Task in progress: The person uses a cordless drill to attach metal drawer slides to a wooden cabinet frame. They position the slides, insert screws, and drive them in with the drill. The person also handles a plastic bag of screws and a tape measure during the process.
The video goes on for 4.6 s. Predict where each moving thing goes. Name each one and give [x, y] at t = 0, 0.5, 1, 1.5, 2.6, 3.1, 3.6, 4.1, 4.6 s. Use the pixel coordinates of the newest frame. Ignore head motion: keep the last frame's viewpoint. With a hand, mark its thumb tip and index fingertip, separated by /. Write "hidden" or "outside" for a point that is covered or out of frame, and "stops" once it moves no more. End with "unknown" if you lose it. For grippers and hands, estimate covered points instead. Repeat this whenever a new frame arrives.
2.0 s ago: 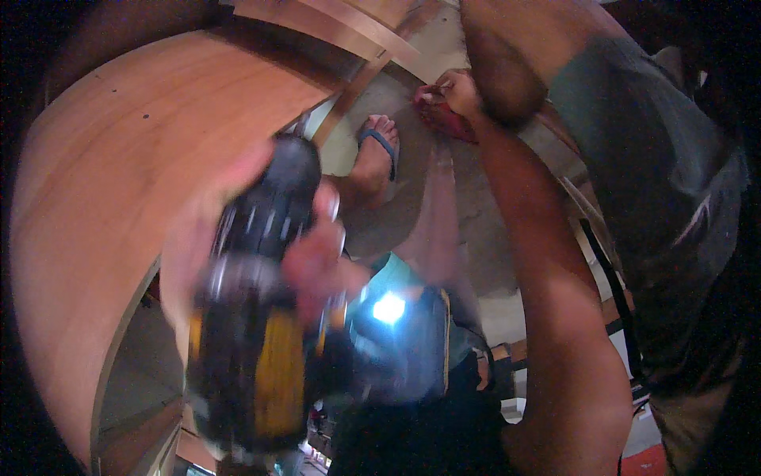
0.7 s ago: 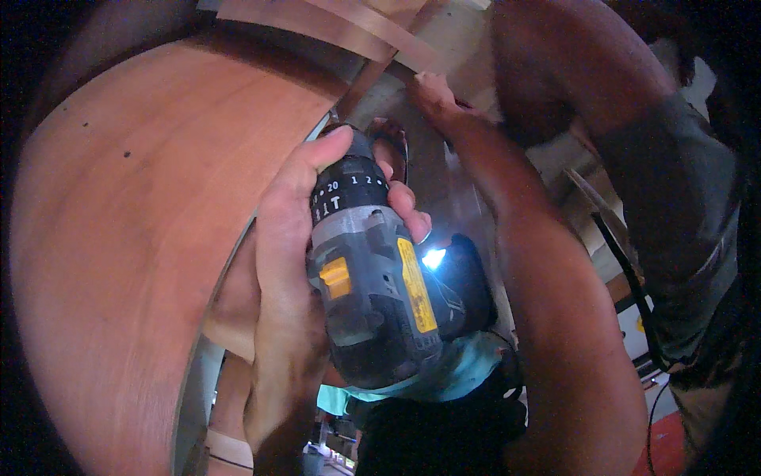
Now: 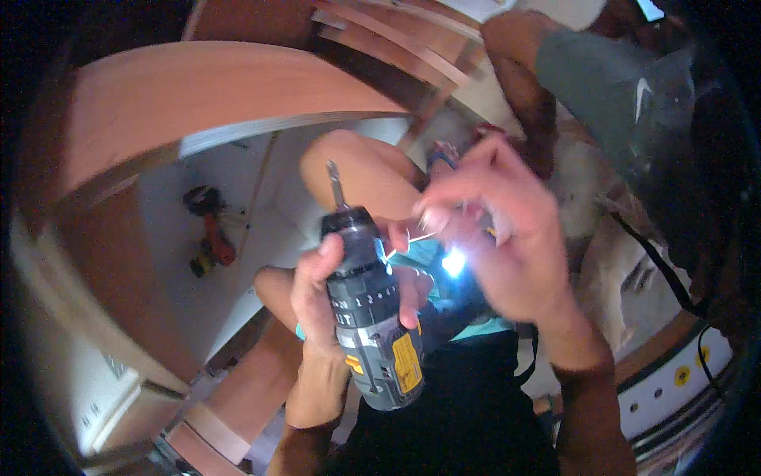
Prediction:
gray and yellow cordless drill: [375, 333] [336, 366] [320, 340] [278, 303] [325, 277] [151, 329] [106, 347] [210, 334] [286, 273]
left hand: [296, 223]/[383, 230] [290, 323]/[335, 323] [198, 404]/[206, 375] [119, 385]/[102, 365] [115, 399]/[104, 391] [145, 408]/[136, 405] [151, 415]/[140, 407] [143, 381]/[114, 371] [150, 383]/[122, 366]
right hand: [433, 218]/[434, 206] [342, 295]/[340, 290] [318, 356]/[292, 330] [320, 348]/[276, 341] [352, 303]/[321, 307] [176, 384]/[152, 297] [131, 387]/[131, 365] [235, 370]/[198, 336] [301, 286]/[276, 280]

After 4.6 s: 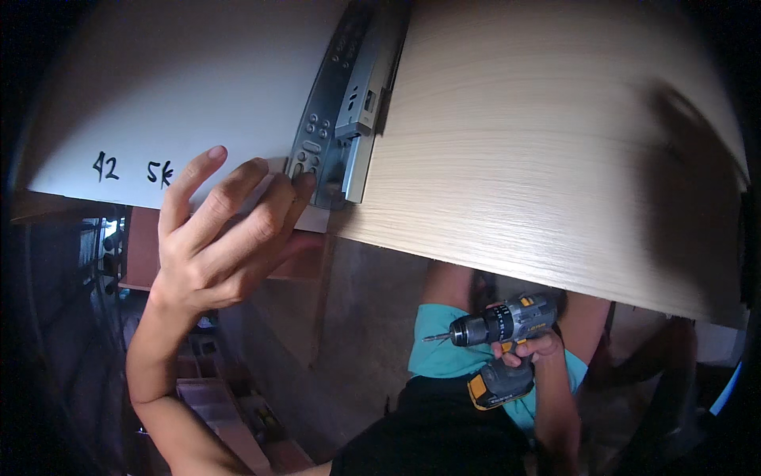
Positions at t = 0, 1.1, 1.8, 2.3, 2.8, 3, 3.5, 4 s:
gray and yellow cordless drill: [514, 324] [525, 315] [520, 320] [575, 441] [558, 440] [550, 446] [272, 367] [328, 410]
small silver screw: hidden hidden [208, 301] [292, 310] [380, 314] [373, 315] [233, 289] [245, 316]
left hand: [295, 241]/[305, 192] [301, 196]/[327, 184] [261, 296]/[240, 268] [349, 317]/[363, 283] [341, 312]/[356, 298] [350, 317]/[355, 294] [224, 288]/[225, 274] [238, 320]/[238, 312]
right hand: [520, 351]/[489, 307] [533, 340]/[506, 324] [527, 349]/[497, 302] [517, 462]/[570, 366] [500, 466]/[566, 367] [502, 466]/[549, 374] [297, 425]/[227, 307] [350, 460]/[285, 344]

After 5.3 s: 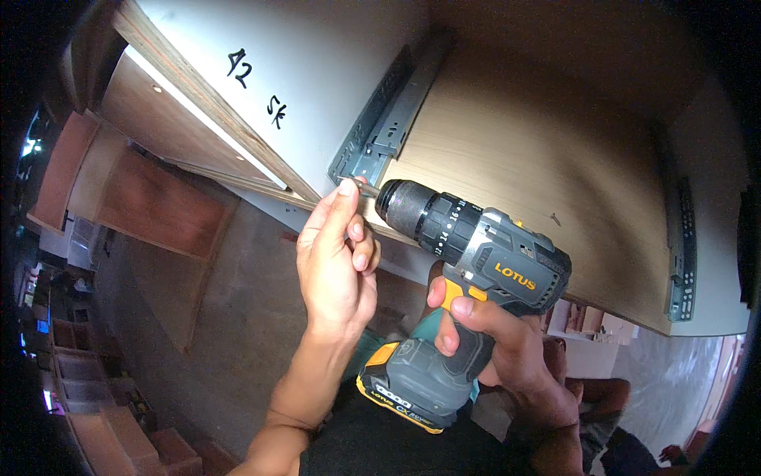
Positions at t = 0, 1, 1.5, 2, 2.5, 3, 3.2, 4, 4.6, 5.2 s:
gray and yellow cordless drill: [487, 259] [490, 282] [478, 260] [469, 252] [474, 244] [476, 235] [476, 225] [479, 222] stops
small silver screw: [346, 182] [342, 182] [343, 167] [334, 164] [329, 167] [331, 166] [331, 167] stops
left hand: [342, 187]/[361, 182] [328, 187]/[350, 176] [332, 175]/[349, 170] [323, 178]/[344, 163] [319, 183]/[340, 164] [317, 181]/[340, 167] [319, 180]/[340, 164] [323, 178]/[344, 162] [325, 180]/[349, 166] [325, 184]/[343, 177]
right hand: [453, 299]/[436, 295] [448, 328]/[448, 284] [434, 306]/[430, 281] [429, 301]/[420, 275] [433, 293]/[427, 275] [438, 278]/[425, 270] [446, 269]/[427, 261] [448, 264]/[428, 263] [453, 263]/[438, 271] [455, 261]/[440, 276]

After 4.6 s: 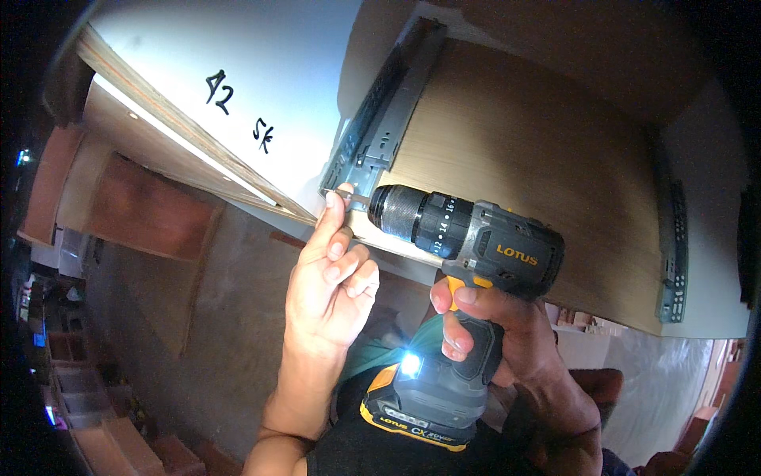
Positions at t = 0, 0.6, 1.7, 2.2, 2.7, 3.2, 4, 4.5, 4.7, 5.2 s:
gray and yellow cordless drill: [487, 246] [489, 245] [490, 245] [491, 247] [494, 245] [506, 246] stops
left hand: [318, 202]/[343, 187] [318, 206]/[338, 199] [320, 202]/[347, 185] [322, 208]/[348, 195] [379, 231]/[408, 230] [540, 263]/[491, 207] [519, 241]/[461, 215] [521, 240]/[459, 214] stops
right hand: [460, 290]/[443, 294] [462, 287]/[445, 300] [463, 291]/[447, 305] [463, 294]/[445, 305] [464, 285]/[447, 303] [471, 287]/[454, 309] [470, 292]/[442, 309] [467, 293]/[445, 313] [462, 297]/[459, 335] [461, 297]/[459, 335]

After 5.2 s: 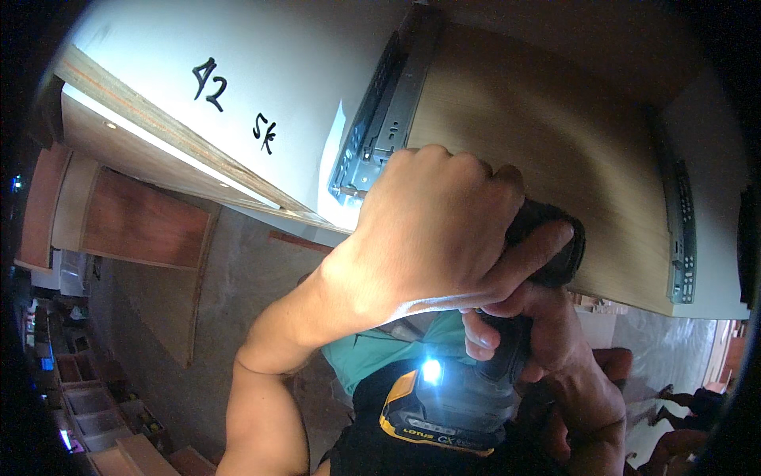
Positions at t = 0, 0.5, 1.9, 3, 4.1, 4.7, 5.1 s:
gray and yellow cordless drill: [526, 238] [527, 239] [523, 239] [519, 239] [506, 237] [501, 238] [497, 245]
left hand: [550, 233]/[478, 211] [550, 236]/[482, 207] [545, 233]/[478, 207] [541, 235]/[470, 209] [516, 236]/[464, 210] [516, 234]/[457, 203] [510, 241]/[467, 204]
right hand: [483, 291]/[483, 330] [486, 300]/[472, 314] [482, 295]/[474, 333] [474, 301]/[462, 326] [470, 288]/[465, 317] [462, 294]/[450, 313] [468, 300]/[456, 307]

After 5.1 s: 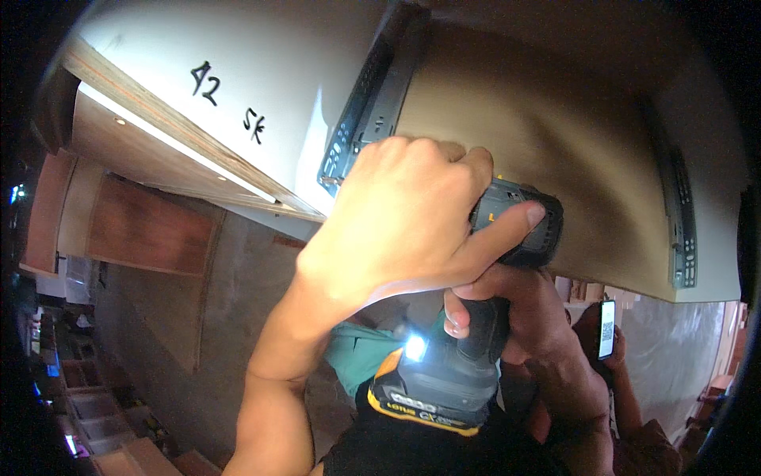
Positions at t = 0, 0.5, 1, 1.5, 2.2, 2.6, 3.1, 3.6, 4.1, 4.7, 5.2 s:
gray and yellow cordless drill: [493, 224] [534, 311] [428, 368] [393, 354] [417, 334] [416, 331] [409, 330] [423, 327] [417, 330] [408, 348] [506, 405]
left hand: [507, 218]/[460, 183] [254, 234]/[289, 195] [259, 211]/[303, 170] [264, 179]/[326, 115] [529, 182]/[554, 141] [558, 218]/[574, 199] [573, 192]/[558, 178] [459, 424]/[461, 409] [363, 337]/[370, 347] [375, 352]/[379, 329] [352, 375]/[349, 381]
right hand: [465, 283]/[452, 291] [489, 364]/[479, 311] [435, 391]/[412, 334] [399, 383]/[379, 328] [414, 369]/[397, 308] [412, 362]/[393, 324] [412, 364]/[393, 358] [425, 359]/[406, 352] [429, 356]/[410, 355] [415, 379]/[399, 361] [476, 423]/[506, 351]

